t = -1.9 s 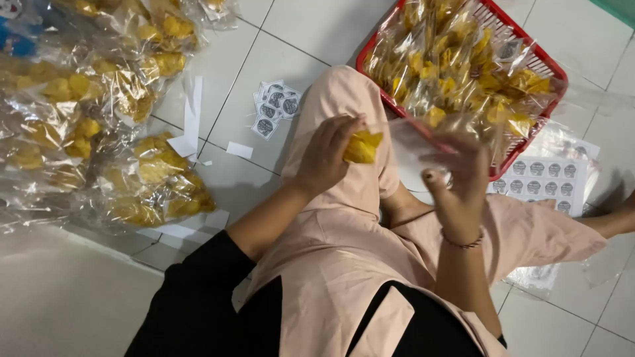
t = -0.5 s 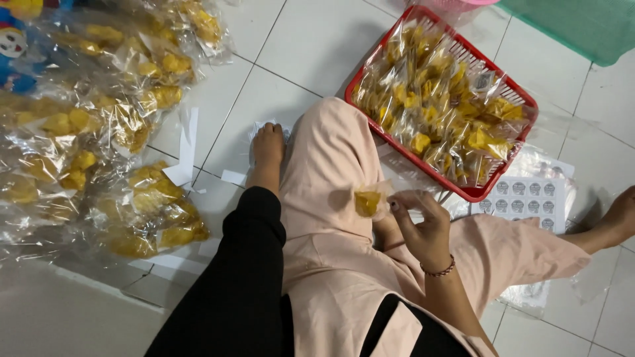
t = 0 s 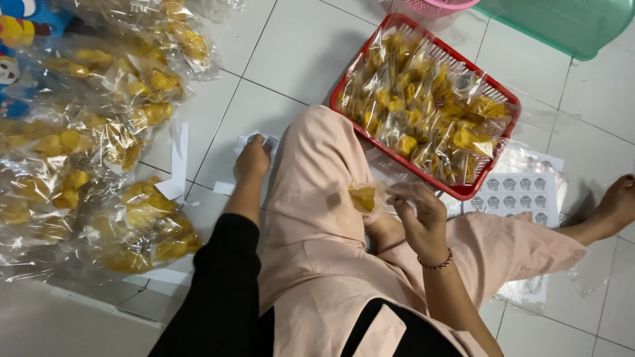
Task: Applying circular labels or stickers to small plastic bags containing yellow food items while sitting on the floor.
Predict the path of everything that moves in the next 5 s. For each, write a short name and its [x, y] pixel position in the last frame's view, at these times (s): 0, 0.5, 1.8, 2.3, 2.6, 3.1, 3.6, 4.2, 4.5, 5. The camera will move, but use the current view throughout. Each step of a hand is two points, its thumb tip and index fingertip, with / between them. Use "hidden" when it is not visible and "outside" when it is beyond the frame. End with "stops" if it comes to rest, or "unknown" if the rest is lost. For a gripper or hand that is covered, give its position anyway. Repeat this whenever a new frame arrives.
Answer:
small clear bag of yellow chips: [366, 197] [381, 197] [382, 178] [375, 169] [368, 169] [361, 167] [358, 171] [354, 170] [342, 155] [348, 157]
white label with round black logo: [258, 145] [335, 93] [459, 141] [499, 151] [453, 160] [451, 162] [413, 187] [385, 179] [381, 168] [390, 171]
left hand: [264, 149]/[263, 144] [331, 107]/[330, 100] [377, 192]/[379, 142] [366, 177]/[368, 137] [363, 176]/[368, 135] [354, 173]/[360, 133] [346, 173]/[360, 139] [346, 172]/[355, 138] [327, 174]/[287, 105] [326, 167]/[310, 128]
right hand: [395, 198]/[391, 193] [403, 178]/[405, 164] [464, 168]/[459, 163] [520, 187]/[515, 172] [485, 209]/[451, 180] [449, 186]/[509, 144] [417, 193]/[416, 180] [394, 192]/[397, 190] [403, 187]/[400, 180] [396, 178]/[402, 170]

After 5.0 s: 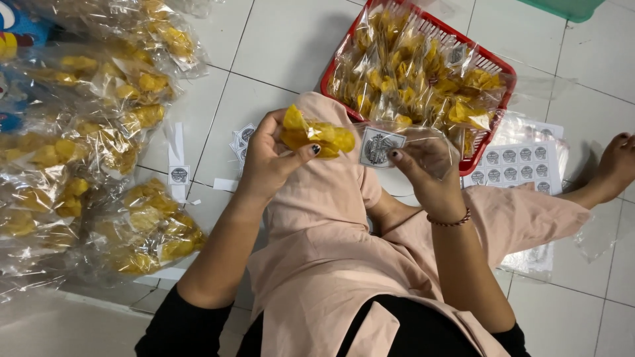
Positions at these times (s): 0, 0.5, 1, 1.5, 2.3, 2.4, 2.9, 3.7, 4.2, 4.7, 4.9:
small clear bag of yellow chips: [339, 139] [339, 141] [338, 142] [337, 144] [337, 146] [337, 147] [340, 148] [343, 149] [345, 152] [347, 155] [350, 155]
white label with round black logo: [382, 149] [376, 149] [376, 150] [367, 152] [364, 149] [363, 150] [362, 151] [354, 156] [359, 156] [356, 162] [361, 158]
left hand: [318, 150]/[298, 113] [322, 149]/[300, 120] [321, 150]/[297, 121] [320, 147]/[304, 122] [323, 149]/[303, 129] [323, 150]/[304, 131] [329, 154]/[311, 137] [329, 153]/[312, 136] [327, 149]/[317, 140] [325, 148]/[317, 141] [330, 155]/[321, 142]
right hand: [388, 155]/[395, 147] [389, 151]/[393, 143] [392, 153]/[392, 140] [392, 153]/[389, 146] [381, 149]/[383, 142] [381, 148]/[382, 142] [375, 155]/[381, 143] [376, 160]/[384, 148] [375, 160]/[387, 152] [370, 172]/[381, 165] [371, 164]/[379, 159]

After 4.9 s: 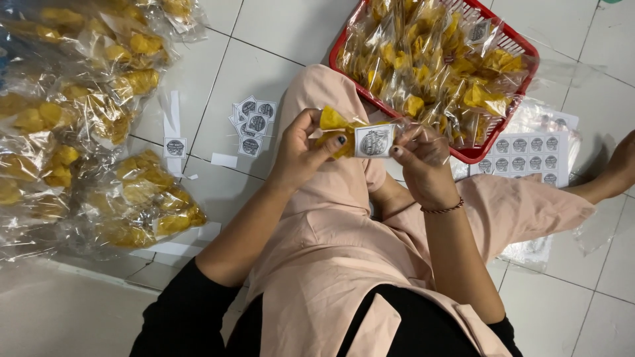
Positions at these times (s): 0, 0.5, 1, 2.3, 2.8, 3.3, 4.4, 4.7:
small clear bag of yellow chips: [362, 137] [364, 138] [365, 135] [377, 138] [381, 140] [354, 136] [386, 171] [378, 166]
white label with round black logo: [374, 141] [377, 142] [373, 138] [377, 145] [379, 148] [344, 140] hidden hidden
left hand: [341, 135]/[331, 120] [345, 145]/[332, 123] [346, 145]/[333, 121] [347, 149]/[341, 137] [353, 154]/[353, 126] [329, 133]/[329, 115] [329, 141]/[326, 136] [378, 181]/[377, 154]
right hand: [384, 148]/[393, 143] [382, 156]/[393, 152] [387, 150]/[404, 135] [386, 156]/[411, 144] [389, 155]/[415, 142] [406, 153]/[410, 143] [430, 159]/[427, 158] [396, 162]/[397, 157]

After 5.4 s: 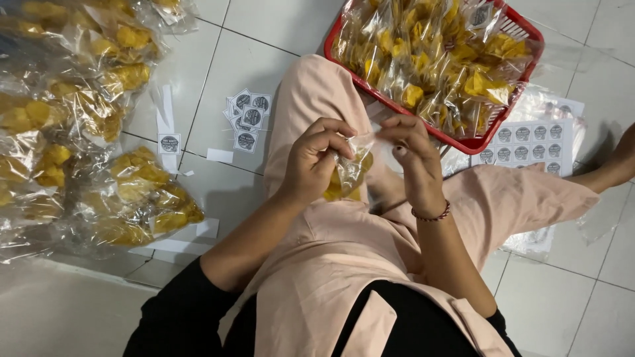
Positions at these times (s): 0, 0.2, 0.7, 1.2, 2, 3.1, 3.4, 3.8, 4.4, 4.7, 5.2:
small clear bag of yellow chips: [349, 171] [349, 167] [364, 156] [362, 142] [366, 137] [482, 39] [462, 41] [452, 53] [455, 63] [464, 67] [464, 67]
white label with round black logo: hidden hidden hidden hidden hidden [483, 43] [458, 46] hidden hidden hidden hidden
left hand: [341, 148]/[352, 161] [337, 142]/[348, 157] [359, 160]/[343, 104] [353, 155]/[346, 111] [355, 151]/[356, 132] [352, 98]/[359, 75] [355, 94]/[362, 68] [356, 84]/[360, 68] [355, 90]/[357, 74] stops
right hand: [396, 150]/[377, 134] [396, 170]/[360, 124] [371, 156]/[382, 142] [355, 164]/[378, 121] [381, 141]/[378, 130] [504, 58]/[502, 42] [468, 45]/[467, 46] [463, 32]/[458, 31] [445, 47]/[451, 64] [545, 15]/[566, 1] [584, 58]/[576, 57]

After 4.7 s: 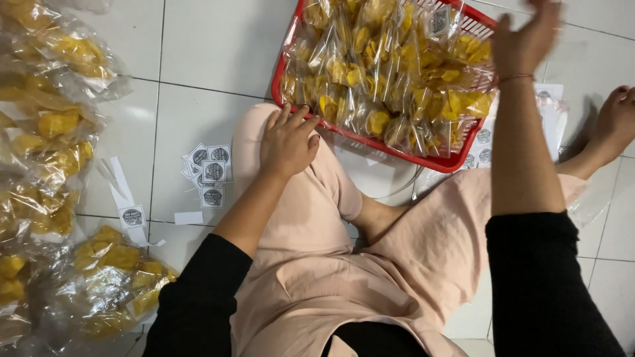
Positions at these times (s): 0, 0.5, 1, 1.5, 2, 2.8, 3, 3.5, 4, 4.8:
small clear bag of yellow chips: [473, 50] [473, 52] [511, 47] [349, 168] [315, 179] [340, 208] [339, 210] [335, 216] [315, 226] [308, 195]
white label with round black logo: hidden hidden hidden hidden hidden hidden hidden [199, 159] [300, 220] [326, 194]
left hand: [316, 137]/[314, 117] [315, 137]/[314, 119] [315, 136]/[316, 121] [339, 186]/[334, 144] [307, 211]/[294, 183] [219, 172]/[202, 161] [219, 172]/[198, 160] [209, 168]/[207, 161] [288, 225]/[293, 207] [302, 231]/[290, 194]
right hand: [504, 18]/[524, 3] [552, 51]/[545, 52] outside/[567, 3] [432, 167]/[426, 160] [459, 226]/[468, 176] [324, 233]/[334, 214] [320, 238]/[330, 216] [319, 242]/[322, 226] [299, 254]/[300, 243] [352, 210]/[332, 192]

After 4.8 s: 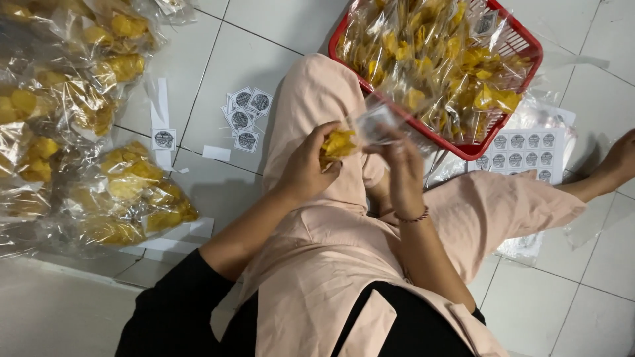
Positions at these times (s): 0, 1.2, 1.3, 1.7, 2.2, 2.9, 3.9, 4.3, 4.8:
small clear bag of yellow chips: [347, 140] [354, 165] [354, 164] [351, 163] [343, 150] [348, 125] [351, 141] [355, 147] [355, 147]
white label with round black logo: [376, 125] [418, 153] [420, 154] [382, 164] [374, 146] [389, 123] [380, 142] [384, 149] [376, 150]
left hand: [338, 166]/[340, 125] [326, 186]/[348, 154] [324, 186]/[346, 154] [327, 179]/[348, 150] [322, 154]/[327, 116] [295, 106]/[301, 94] [338, 146]/[321, 108] [343, 157]/[339, 126] [334, 144]/[332, 125]
right hand: [400, 139]/[380, 127] [448, 156]/[440, 146] [451, 159]/[442, 148] [436, 171]/[399, 150] [406, 144]/[397, 138] [409, 131]/[407, 119] [398, 148]/[395, 135] [400, 147]/[399, 137] [386, 150]/[387, 141]

